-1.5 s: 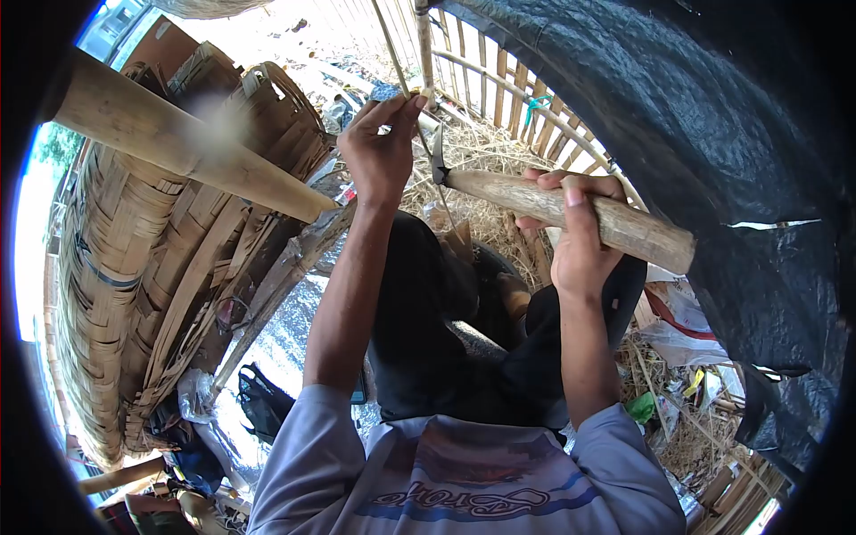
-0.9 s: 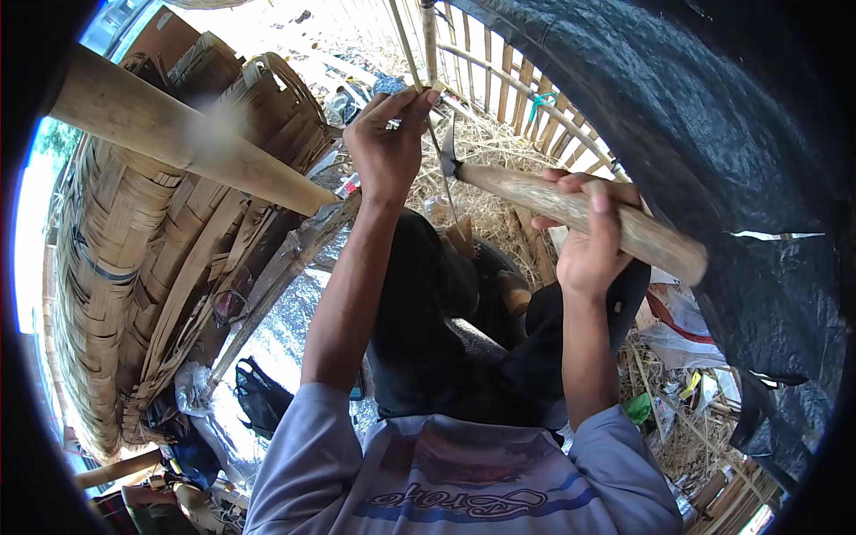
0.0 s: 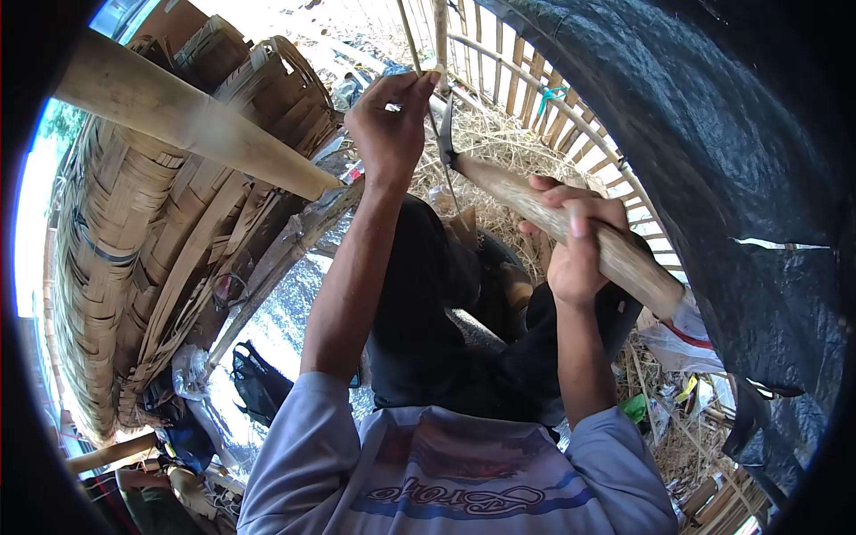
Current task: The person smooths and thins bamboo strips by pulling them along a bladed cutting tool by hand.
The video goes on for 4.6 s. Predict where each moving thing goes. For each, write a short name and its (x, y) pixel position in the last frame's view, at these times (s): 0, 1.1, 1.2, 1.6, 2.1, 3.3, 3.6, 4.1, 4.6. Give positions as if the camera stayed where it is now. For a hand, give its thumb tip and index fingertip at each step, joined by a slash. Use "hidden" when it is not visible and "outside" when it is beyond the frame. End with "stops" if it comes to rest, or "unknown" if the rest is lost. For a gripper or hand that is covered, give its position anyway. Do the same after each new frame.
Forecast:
wooden-handled knife: (546, 214) (491, 178) (495, 176) (511, 180) (517, 180) (514, 178) (516, 170) (512, 171) (538, 184)
thin bamboo strip: (420, 76) (483, 106) (492, 106) (516, 107) (523, 105) (525, 108) (523, 106) (519, 109) (561, 124)
left hand: (433, 79)/(422, 81) (220, 362)/(119, 307) unknown
right hand: (588, 222)/(584, 209) (470, 166)/(477, 169) (478, 162)/(483, 165) (495, 166)/(498, 170) (500, 169)/(503, 171) (499, 169)/(503, 167) (499, 159)/(503, 159) (494, 159)/(498, 158) (518, 171)/(521, 171)

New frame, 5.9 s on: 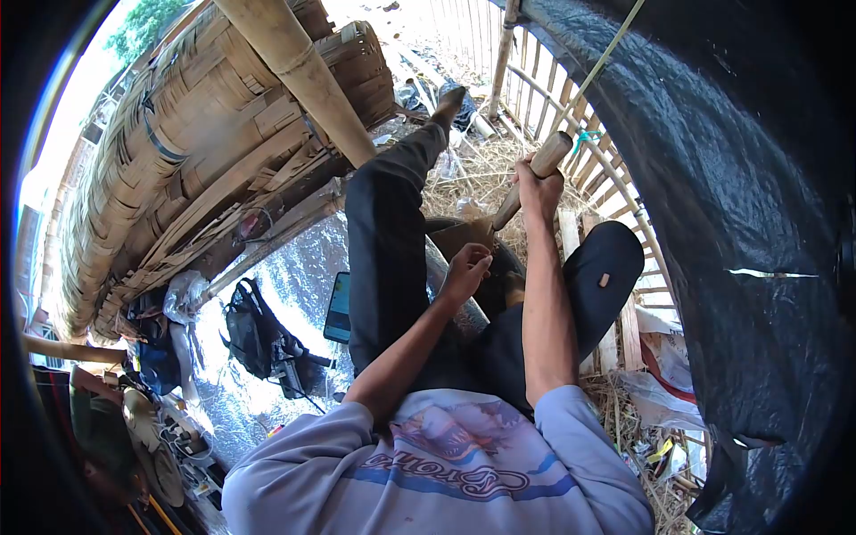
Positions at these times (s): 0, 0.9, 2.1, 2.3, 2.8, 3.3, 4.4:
wooden-handled knife: (530, 178) (516, 168) (527, 185) (536, 214) (514, 213) (525, 226) (499, 230)
thin bamboo strip: (567, 110) (545, 98) (423, 91) (395, 118) (373, 125) (358, 176) (348, 237)
left hand: (490, 257)/(487, 252) (492, 265)/(490, 261) (427, 85)/(434, 106) (416, 127)/(427, 140) (411, 145)/(415, 147) (411, 186)/(411, 184) (388, 229)/(389, 228)
right hand: (520, 162)/(522, 161) (507, 154)/(510, 153) (512, 184)/(515, 179) (523, 215)/(527, 209) (504, 211)/(511, 207) (516, 225)/(527, 222) (490, 231)/(502, 224)

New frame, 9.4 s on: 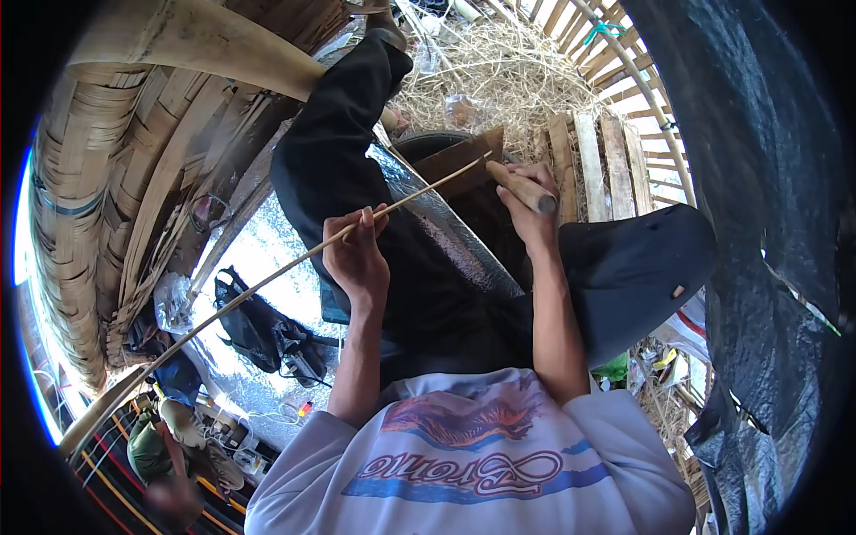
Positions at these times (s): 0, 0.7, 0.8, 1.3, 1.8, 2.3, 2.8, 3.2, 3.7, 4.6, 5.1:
wooden-handled knife: (514, 183) (510, 189) (509, 197) (505, 211) (515, 207) (513, 206) (510, 205) (514, 207) (516, 196) (521, 183) (511, 182)
right hand: (500, 189)/(517, 175) (498, 196)/(515, 181) (497, 205)/(514, 189) (493, 220)/(513, 203) (503, 218)/(524, 200) (497, 216)/(515, 200) (495, 211)/(512, 196) (499, 212)/(516, 197) (502, 202)/(516, 186) (508, 187)/(520, 176) (502, 189)/(512, 173)

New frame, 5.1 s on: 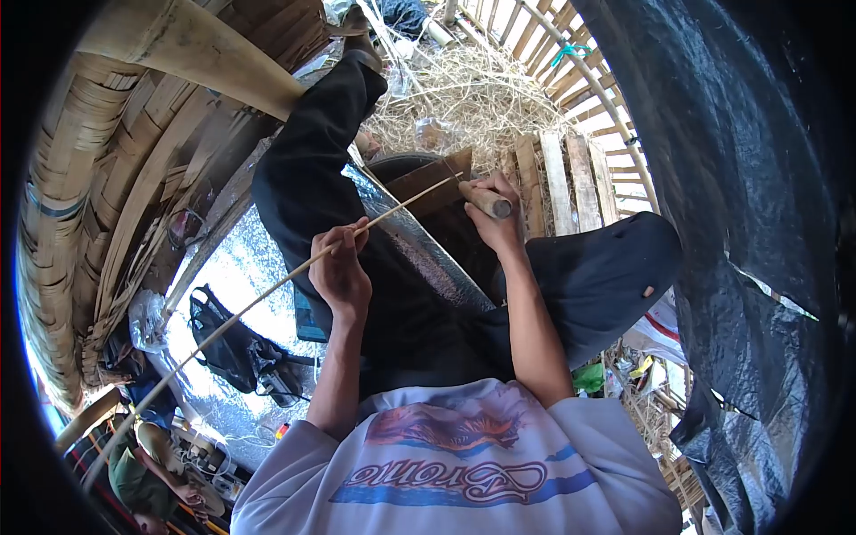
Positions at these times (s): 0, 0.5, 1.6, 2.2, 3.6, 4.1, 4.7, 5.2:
wooden-handled knife: (480, 198) (481, 200) (485, 199) (481, 199) (472, 205) (469, 207) (461, 210) (452, 205)
thin bamboo strip: (293, 274) (292, 274) (289, 274) (270, 268) (282, 303) (279, 302) (290, 320) (284, 317)
left hand: (350, 232)/(351, 226) (348, 236)/(349, 230) (346, 233)/(348, 226) (333, 230)/(331, 216) (333, 257)/(332, 250) (327, 256)/(329, 250) (325, 272)/(328, 264) (324, 273)/(324, 263)
right hand: (471, 205)/(481, 190) (470, 204)/(484, 192) (472, 205)/(485, 190) (469, 207)/(483, 191) (459, 211)/(475, 196) (454, 212)/(470, 196) (450, 219)/(466, 208) (440, 212)/(452, 197)

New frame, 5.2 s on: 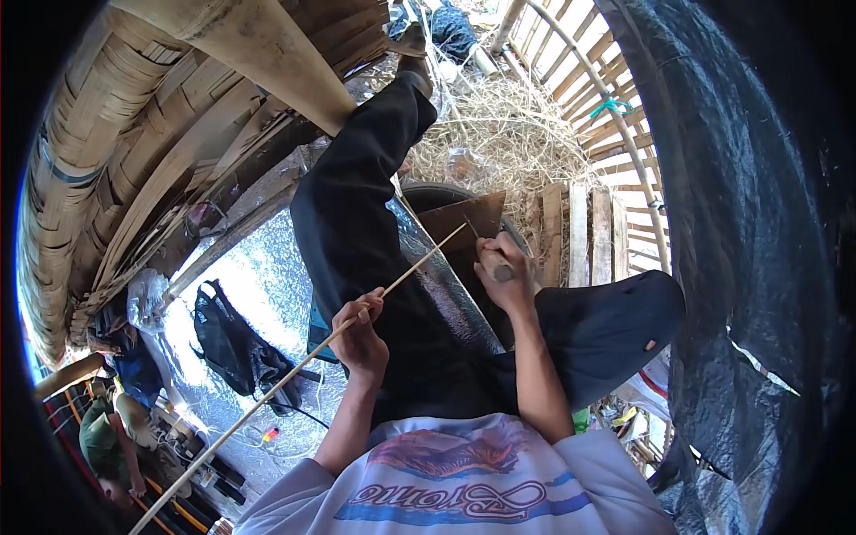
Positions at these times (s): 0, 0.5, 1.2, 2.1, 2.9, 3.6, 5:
wooden-handled knife: (491, 258) (492, 252) (491, 264) (482, 260) (488, 263) (479, 266) (522, 259)
thin bamboo strip: (317, 350) (310, 341) (307, 332) (304, 333) (305, 332) (309, 316) (301, 224)
left hand: (364, 314)/(363, 301) (357, 300)/(353, 292) (350, 299)/(347, 290) (347, 295)/(349, 288) (349, 294)/(350, 286) (362, 286)/(367, 274) (402, 225)/(395, 225)
right hand: (477, 262)/(492, 250) (480, 258)/(496, 243) (478, 272)/(492, 257) (473, 269)/(486, 252) (475, 268)/(491, 252) (471, 264)/(481, 254) (512, 252)/(521, 249)

